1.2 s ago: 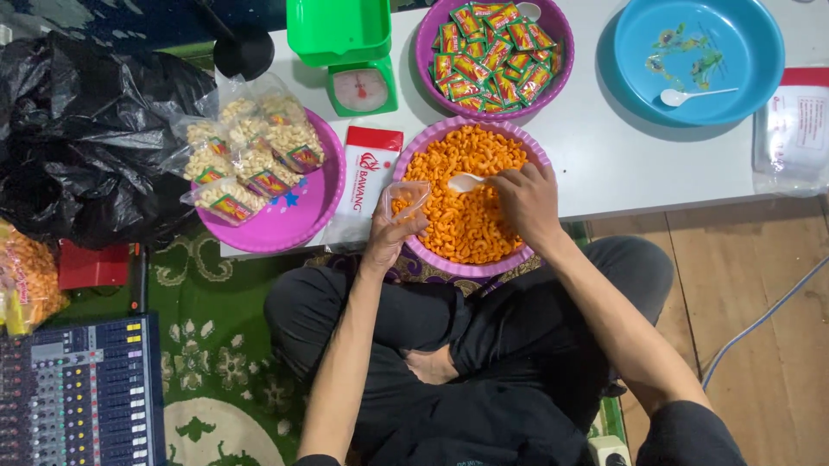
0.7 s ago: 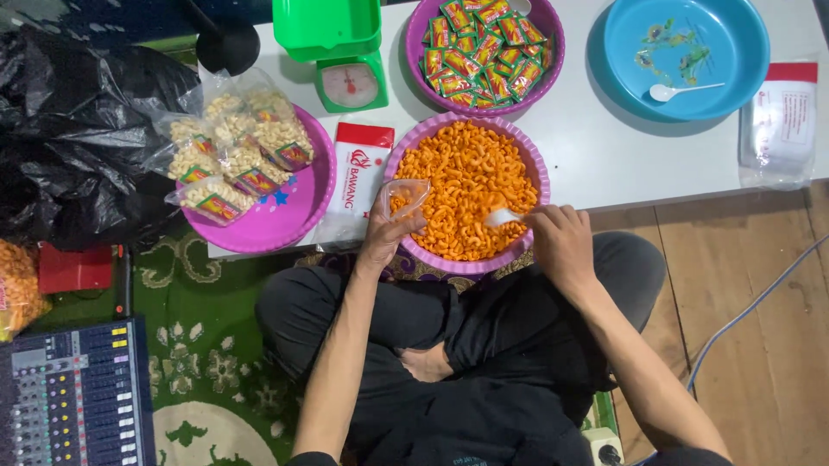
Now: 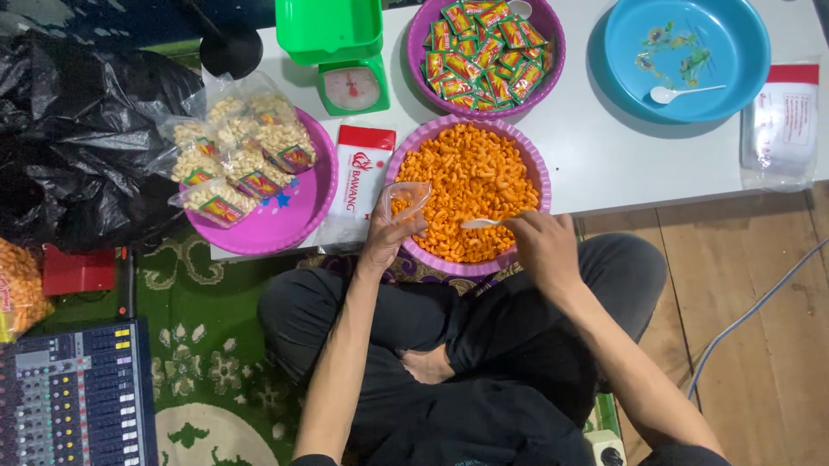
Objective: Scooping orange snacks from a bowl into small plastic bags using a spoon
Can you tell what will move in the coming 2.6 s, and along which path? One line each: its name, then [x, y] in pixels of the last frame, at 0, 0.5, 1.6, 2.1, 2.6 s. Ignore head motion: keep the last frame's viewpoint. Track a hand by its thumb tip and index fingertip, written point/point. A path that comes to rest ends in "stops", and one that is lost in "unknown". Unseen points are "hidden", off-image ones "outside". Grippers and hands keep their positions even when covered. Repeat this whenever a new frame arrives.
white plastic spoon: [488, 223] [494, 160] [480, 192] [481, 185] [467, 186]
right hand: [515, 227]/[503, 224] [524, 176]/[517, 165] [510, 210]/[494, 196] [511, 197]/[494, 185] [492, 193]/[479, 179]

